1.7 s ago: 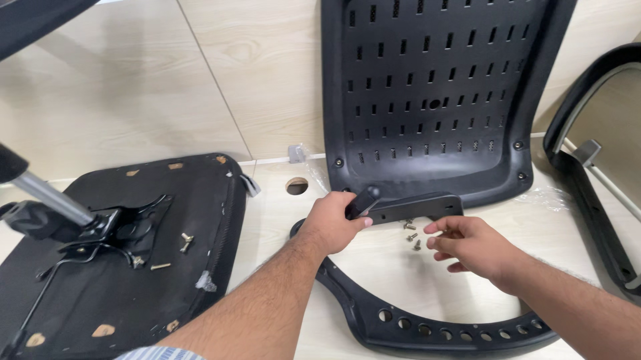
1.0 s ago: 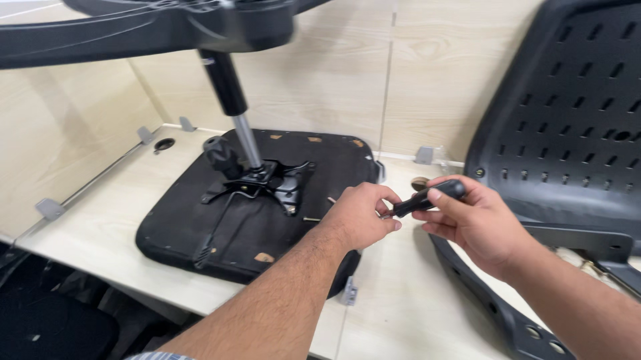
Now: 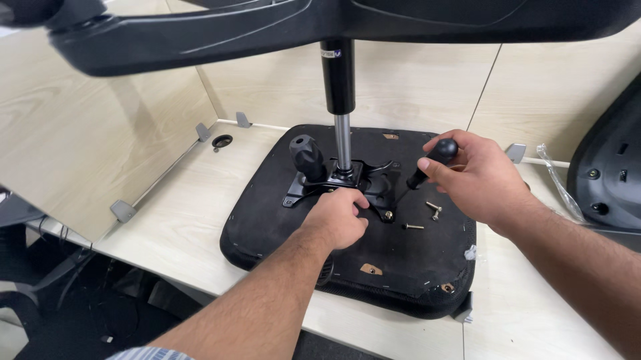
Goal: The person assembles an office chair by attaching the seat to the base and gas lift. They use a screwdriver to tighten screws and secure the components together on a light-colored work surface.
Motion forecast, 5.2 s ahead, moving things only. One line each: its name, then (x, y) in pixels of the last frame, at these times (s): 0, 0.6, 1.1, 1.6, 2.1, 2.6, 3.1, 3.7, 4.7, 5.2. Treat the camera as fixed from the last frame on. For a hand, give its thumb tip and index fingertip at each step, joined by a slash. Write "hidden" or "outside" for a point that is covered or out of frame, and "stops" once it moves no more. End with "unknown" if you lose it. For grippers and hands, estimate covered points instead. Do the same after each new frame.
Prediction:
black-handled screwdriver: (423, 172) (416, 162) (397, 162) (393, 165) (402, 148) (401, 147) (398, 153) (395, 148) (401, 150) (400, 150)
left hand: (366, 224)/(365, 207) (374, 219)/(386, 196) (364, 222)/(386, 202) (381, 202)/(385, 190) (406, 174)/(403, 176) (403, 171)/(402, 165) (401, 177)/(405, 174) (400, 169)/(408, 162) (408, 175)/(408, 164) (405, 178)/(405, 166)
right hand: (420, 160)/(426, 157) (412, 155)/(423, 154) (388, 151)/(404, 153) (368, 162)/(385, 159) (388, 148)/(401, 129) (385, 146)/(396, 135) (387, 146)/(397, 134) (397, 135)/(398, 124) (389, 142)/(409, 143) (390, 148)/(406, 142)

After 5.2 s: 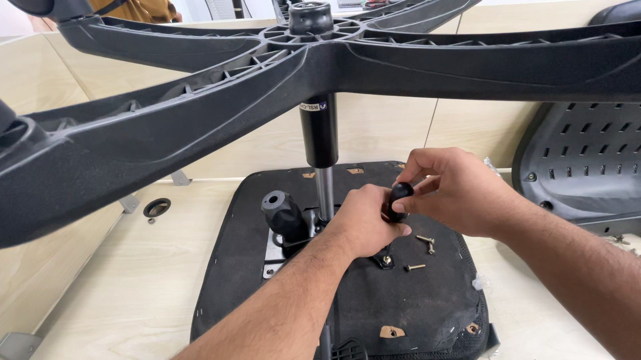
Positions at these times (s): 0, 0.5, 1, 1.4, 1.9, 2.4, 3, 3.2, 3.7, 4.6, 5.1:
right hand: (393, 207)/(407, 196) (388, 202)/(407, 190) (389, 205)/(398, 191) (393, 196)/(398, 189) (389, 197)/(390, 183) (387, 194)/(407, 188) (395, 193)/(405, 189) (394, 196)/(405, 189) (389, 190)/(401, 195) (382, 195)/(406, 187) (381, 194)/(387, 188)

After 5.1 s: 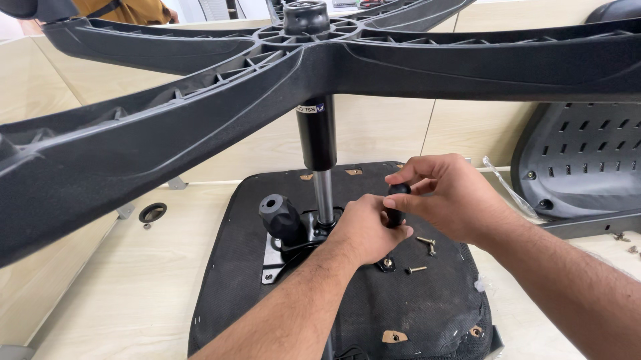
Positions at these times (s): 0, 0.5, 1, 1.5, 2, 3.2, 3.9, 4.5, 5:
left hand: (411, 231)/(398, 224) (408, 234)/(396, 224) (405, 232)/(400, 223) (402, 228)/(396, 215) (408, 225)/(393, 211) (405, 223)/(397, 215) (402, 223)/(395, 218) (401, 227)/(389, 221) (406, 227)/(391, 215)
right hand: (383, 199)/(389, 192) (388, 201)/(391, 192) (390, 201)/(389, 189) (396, 199)/(395, 180) (388, 201)/(393, 193) (400, 205)/(408, 194) (389, 201)/(396, 185) (379, 198)/(386, 190) (381, 203)/(397, 197)

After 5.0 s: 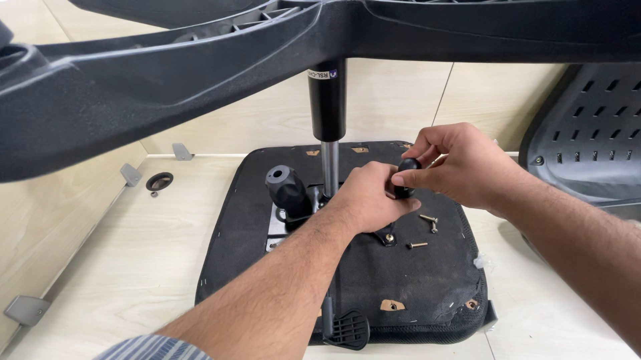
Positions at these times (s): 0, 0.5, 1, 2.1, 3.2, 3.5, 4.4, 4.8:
black-handled screwdriver: (404, 182) (401, 178) (405, 180) (403, 177) (389, 176) (388, 174) (402, 167) (397, 168)
left hand: (416, 205)/(402, 192) (412, 196)/(404, 189) (412, 198)/(405, 193) (414, 200)/(400, 189) (409, 185)/(395, 194) (411, 182)/(400, 178) (420, 175)/(405, 171) (413, 178)/(403, 183)
right hand: (392, 178)/(410, 173) (398, 174)/(404, 164) (399, 175)/(405, 158) (401, 177)/(409, 166) (387, 174)/(389, 158) (387, 173)/(385, 157) (393, 164)/(398, 154) (395, 162)/(388, 142)

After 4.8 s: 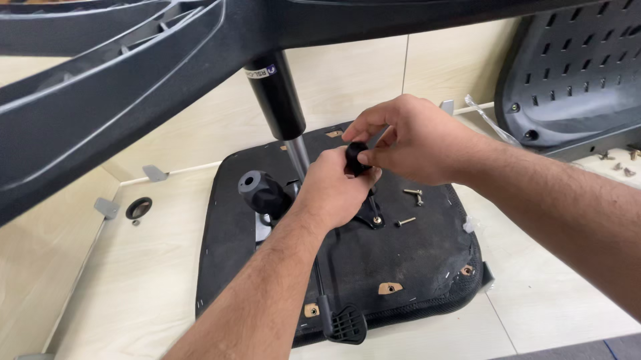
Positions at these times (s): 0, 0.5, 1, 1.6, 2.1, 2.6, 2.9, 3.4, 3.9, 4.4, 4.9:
black-handled screwdriver: (358, 163) (361, 164) (364, 163) (375, 165) (381, 169) (381, 166) (380, 165) (382, 166) (382, 160) (377, 170) (381, 169)
left hand: (377, 169)/(369, 175) (381, 165)/(371, 164) (382, 166)/(369, 161) (391, 166)/(373, 169) (389, 168)/(377, 160) (393, 164)/(382, 158) (393, 167)/(382, 158) (394, 165)/(383, 154) (394, 161)/(383, 153) (392, 217)/(386, 215) (387, 224)/(380, 226)
right hand: (352, 160)/(341, 138) (358, 166)/(371, 156) (370, 163)/(355, 147) (370, 161)/(381, 150) (376, 161)/(374, 154) (377, 159)/(381, 149) (380, 160)/(373, 149) (388, 157)/(379, 146) (383, 158)/(377, 142) (375, 179)/(357, 148) (378, 176)/(370, 157)

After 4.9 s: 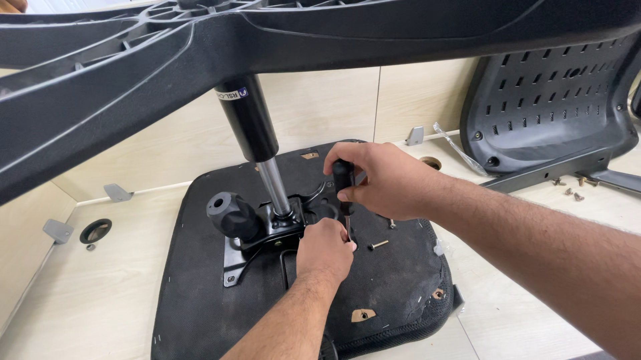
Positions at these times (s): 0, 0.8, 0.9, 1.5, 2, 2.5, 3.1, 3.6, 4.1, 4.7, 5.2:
black-handled screwdriver: (345, 190) (339, 191) (339, 190) (332, 193) (335, 184) (341, 187) (354, 189) (352, 184) (358, 180) stops
left hand: (354, 245)/(347, 247) (357, 228)/(344, 208) (356, 219)/(345, 192) (343, 216)/(339, 207) (352, 204)/(342, 193) (362, 195)/(338, 181) (372, 197)/(342, 159) (376, 193)/(353, 176) (380, 198)/(364, 194) (378, 193)/(363, 195) (376, 191)/(362, 194)
right hand: (337, 198)/(330, 178) (327, 206)/(328, 180) (325, 207)/(331, 184) (322, 195)/(324, 176) (326, 195)/(337, 175) (337, 183)/(336, 172) (345, 191)/(335, 170) (352, 182)/(341, 169) (350, 179)/(350, 164) (347, 185)/(345, 160) (341, 187)/(354, 173)

